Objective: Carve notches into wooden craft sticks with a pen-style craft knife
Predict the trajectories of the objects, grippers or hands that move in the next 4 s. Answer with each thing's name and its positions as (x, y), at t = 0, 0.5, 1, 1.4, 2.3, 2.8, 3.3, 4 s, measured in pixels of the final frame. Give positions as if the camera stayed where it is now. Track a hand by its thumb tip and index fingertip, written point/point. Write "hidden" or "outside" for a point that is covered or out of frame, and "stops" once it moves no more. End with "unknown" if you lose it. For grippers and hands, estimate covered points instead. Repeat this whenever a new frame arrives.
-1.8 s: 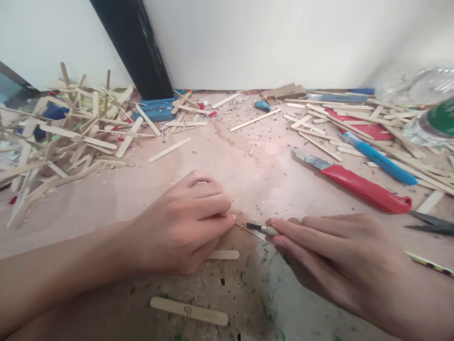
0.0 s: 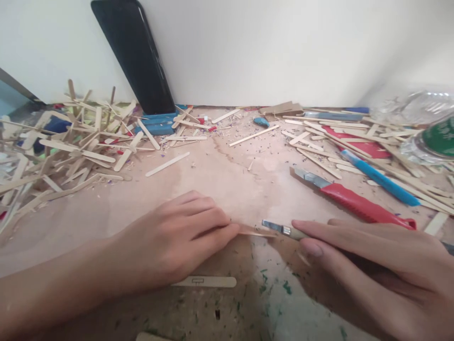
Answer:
pen-style craft knife: (297, 234) (302, 232) (281, 242) (277, 253) hidden hidden (264, 254) (271, 252)
notched wooden craft stick: (245, 230) (244, 237) (243, 240) (241, 250) stops
left hand: (226, 235)/(240, 234) (227, 227)/(236, 243) (221, 229)/(233, 245) (226, 239)/(231, 249) (225, 238)/(222, 255) (226, 241)/(218, 258) stops
right hand: (314, 241)/(293, 237) (317, 237)/(293, 227) (294, 252)/(267, 239) (297, 266)/(260, 244) unknown

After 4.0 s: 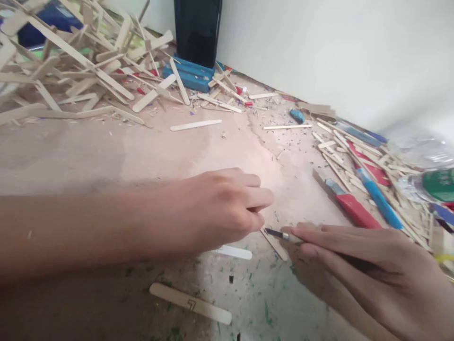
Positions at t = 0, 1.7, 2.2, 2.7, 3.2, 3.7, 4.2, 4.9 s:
pen-style craft knife: (293, 239) (304, 244) (305, 249) (298, 250) (299, 247) (300, 245) (299, 244) (307, 243)
notched wooden craft stick: (265, 233) (272, 232) (276, 239) (273, 236) (274, 237) (274, 237) stops
craft stick with rectangular marking: (221, 249) (221, 249) (230, 266) (231, 279) stops
left hand: (250, 217)/(240, 234) (256, 234)/(255, 248) (258, 228)/(269, 239) (263, 236)/(243, 245) (259, 236)/(233, 253) (257, 248)/(230, 255) (256, 251)/(237, 251) (252, 240)/(231, 251)
right hand: (301, 247)/(279, 240) (310, 253)/(289, 243) (317, 263)/(291, 247) (327, 279)/(300, 249) (315, 264)/(288, 241) (313, 257)/(289, 239) (324, 260)/(292, 238) (319, 245)/(298, 240)

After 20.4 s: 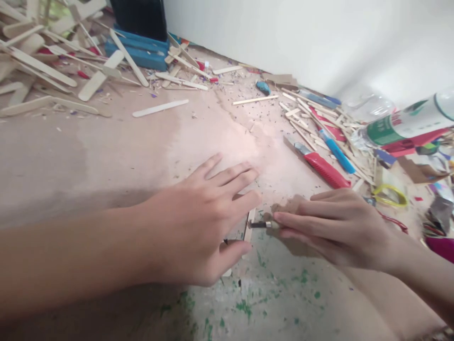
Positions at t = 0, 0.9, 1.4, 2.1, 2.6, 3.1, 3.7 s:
pen-style craft knife: (275, 224) (290, 183) (279, 187) (271, 190) (270, 187) (270, 187) (270, 193)
notched wooden craft stick: (249, 227) (256, 186) (251, 191) (249, 189) stops
left hand: (249, 240)/(259, 202) (243, 186)/(247, 197) (240, 186)/(241, 199) (234, 182)/(236, 203) (231, 177)/(235, 195) (229, 178)/(229, 201) (231, 178)/(231, 200)
right hand: (287, 230)/(273, 222) (312, 184)/(291, 182) (293, 189)/(274, 185) (281, 194)/(267, 190) (275, 192)/(263, 190) (273, 190)/(260, 195) (275, 195)/(264, 198)

